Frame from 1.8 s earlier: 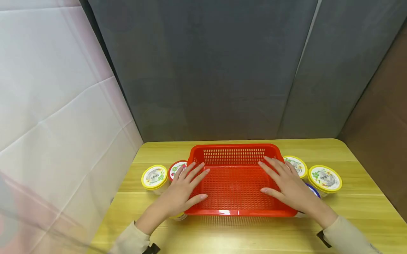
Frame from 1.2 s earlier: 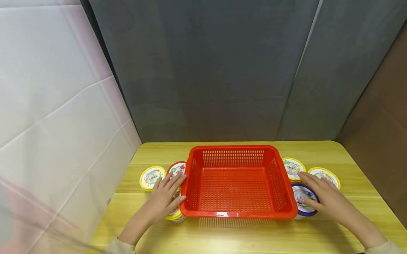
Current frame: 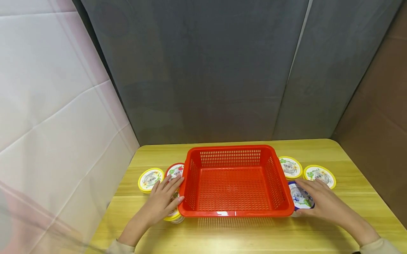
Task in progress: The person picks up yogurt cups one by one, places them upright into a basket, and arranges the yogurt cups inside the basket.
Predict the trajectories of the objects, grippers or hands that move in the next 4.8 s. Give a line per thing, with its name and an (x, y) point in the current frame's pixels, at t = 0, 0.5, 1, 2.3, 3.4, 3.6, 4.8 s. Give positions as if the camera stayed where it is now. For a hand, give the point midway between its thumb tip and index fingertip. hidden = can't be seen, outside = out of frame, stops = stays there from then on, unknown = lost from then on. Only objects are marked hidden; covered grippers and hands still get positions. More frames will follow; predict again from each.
blue-lidded yogurt cup: (300, 198) (304, 198) (309, 197) (312, 175) (292, 166) (287, 165) (241, 169)
right hand: (284, 196) (290, 196) (295, 195) (300, 173) (280, 166) (274, 164) (229, 168)

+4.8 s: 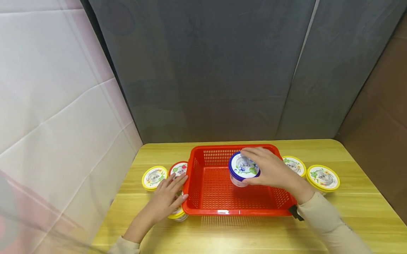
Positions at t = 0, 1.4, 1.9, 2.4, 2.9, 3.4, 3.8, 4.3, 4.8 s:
blue-lidded yogurt cup: (244, 169) (222, 175) (213, 182) (209, 183) (205, 189) (205, 191) stops
right hand: (232, 167) (209, 174) (201, 181) (194, 184) (191, 189) (192, 191) (192, 194) (193, 195) (194, 191)

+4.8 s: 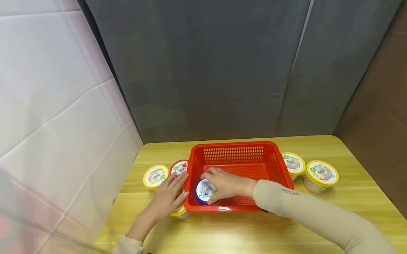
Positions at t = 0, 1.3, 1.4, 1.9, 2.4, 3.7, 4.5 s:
right hand: (195, 189) (230, 168) (233, 167) (242, 163) (255, 158) (296, 161) (303, 169)

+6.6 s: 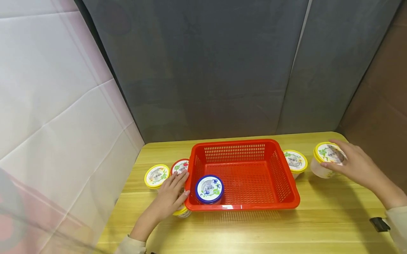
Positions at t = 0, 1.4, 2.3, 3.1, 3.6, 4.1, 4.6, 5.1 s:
yellow-lidded yogurt cup: (329, 159) (306, 151) (282, 154) (271, 158) (260, 162) (254, 166) (246, 172) (243, 178)
right hand: (315, 153) (291, 145) (267, 149) (257, 155) (246, 159) (239, 164) (232, 169) (228, 176)

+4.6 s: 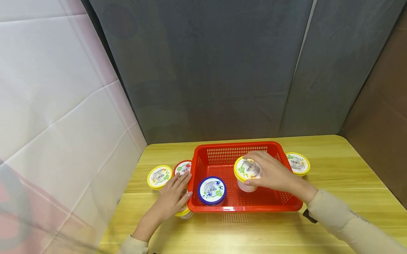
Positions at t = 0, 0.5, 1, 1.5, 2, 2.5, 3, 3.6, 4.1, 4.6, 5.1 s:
yellow-lidded yogurt cup: (249, 174) (245, 180) (244, 183) (241, 184) (240, 186) (240, 188) stops
right hand: (234, 170) (230, 177) (228, 183) (226, 184) (224, 187) (224, 189) (225, 190) (225, 189) (224, 187) (224, 186) (228, 179)

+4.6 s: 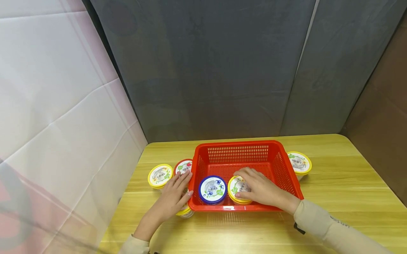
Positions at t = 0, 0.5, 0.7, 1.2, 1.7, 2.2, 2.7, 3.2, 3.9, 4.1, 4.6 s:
right hand: (225, 185) (229, 179) (233, 175) (246, 167) (258, 162) (269, 157) (277, 153) (285, 154) (286, 160) stops

